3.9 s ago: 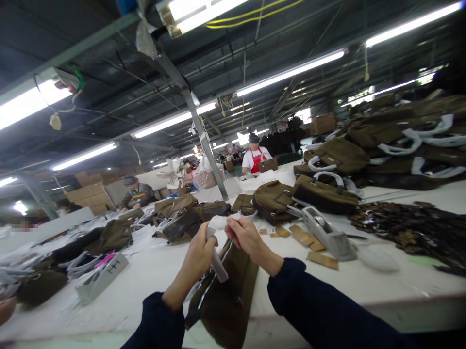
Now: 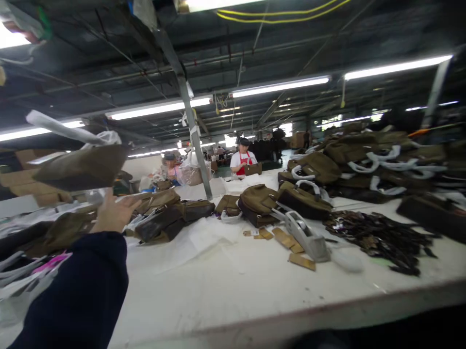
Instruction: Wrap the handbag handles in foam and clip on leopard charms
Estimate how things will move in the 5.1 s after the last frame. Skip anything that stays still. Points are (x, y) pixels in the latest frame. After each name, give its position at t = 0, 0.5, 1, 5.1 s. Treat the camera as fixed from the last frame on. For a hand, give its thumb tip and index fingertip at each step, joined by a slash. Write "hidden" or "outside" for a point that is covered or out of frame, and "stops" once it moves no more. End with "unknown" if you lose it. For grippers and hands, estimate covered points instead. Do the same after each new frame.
olive handbag with foam-wrapped handles: (304, 200) (304, 200) (304, 200) (305, 346)

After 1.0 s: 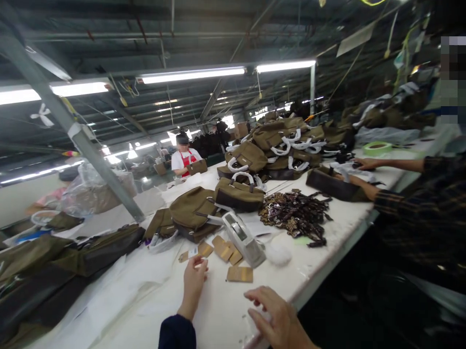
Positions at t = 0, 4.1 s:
olive handbag with foam-wrapped handles: (239, 195) outside
left hand: (209, 259)/(204, 257) outside
right hand: (255, 313)/(247, 303) outside

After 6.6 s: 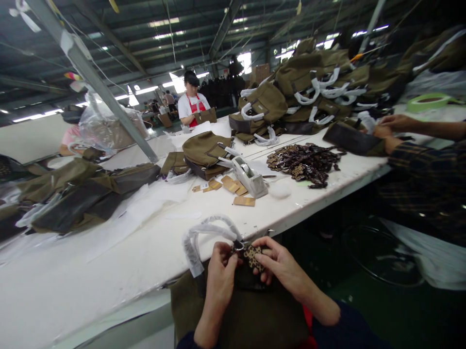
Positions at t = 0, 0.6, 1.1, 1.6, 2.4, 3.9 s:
leopard charm with dark strap and clip: (252, 259) (252, 273) (256, 267) (249, 263) (242, 261) (237, 261)
left hand: (236, 252)/(231, 252) (245, 262)/(245, 262) (239, 261)/(241, 259) (238, 261)/(242, 259) (235, 258)/(239, 262) (236, 259)/(240, 263)
right hand: (254, 253)/(253, 248) (254, 263)/(255, 263) (261, 257)/(261, 260) (252, 260)/(249, 253) (245, 256)/(242, 253) (240, 252)/(241, 247)

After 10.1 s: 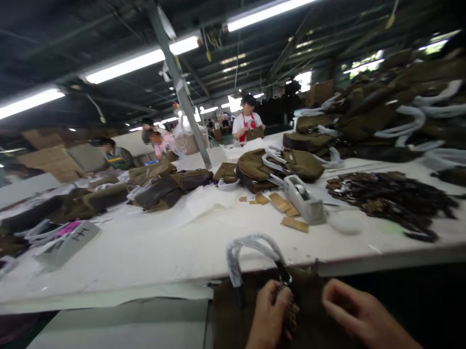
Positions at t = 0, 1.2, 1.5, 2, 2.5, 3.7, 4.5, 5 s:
olive handbag with foam-wrapped handles: (269, 312) (268, 332) (284, 343) stops
leopard charm with dark strap and clip: (290, 312) (285, 310) (282, 318) (286, 317) (287, 317) (288, 309) (283, 304) (278, 304)
thin dark tie: hidden (283, 285) (333, 278) (300, 304) (295, 299) (282, 291) hidden hidden
left hand: (289, 290)/(291, 299) (289, 298)/(287, 300) (289, 304)/(285, 297) (293, 304)/(287, 303) (294, 306)/(288, 302) (285, 292)/(283, 292) (281, 295)/(280, 304) (283, 304)/(285, 316)
right hand: (318, 300)/(326, 312) (284, 284)/(285, 293) (337, 279)/(336, 284) (316, 313)/(319, 323) (304, 302)/(307, 310) (288, 295)/(290, 296) (294, 292)/(285, 287) (288, 300)/(283, 300)

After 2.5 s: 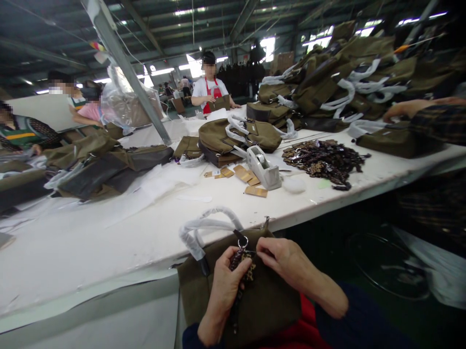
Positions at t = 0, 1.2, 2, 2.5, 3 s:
leopard charm with dark strap and clip: (246, 269) (247, 262) (243, 259) (239, 260) (239, 254)
thin dark tie: (253, 252) (242, 249) hidden hidden hidden
left hand: (251, 258)/(247, 256) (244, 250)/(244, 250) (241, 253)/(241, 260) (242, 260)/(244, 268) (240, 252)/(240, 266)
right hand: (260, 253)/(262, 258) (247, 251)/(249, 251) (252, 248)/(245, 245) (247, 255)/(243, 256) (250, 249)/(251, 253)

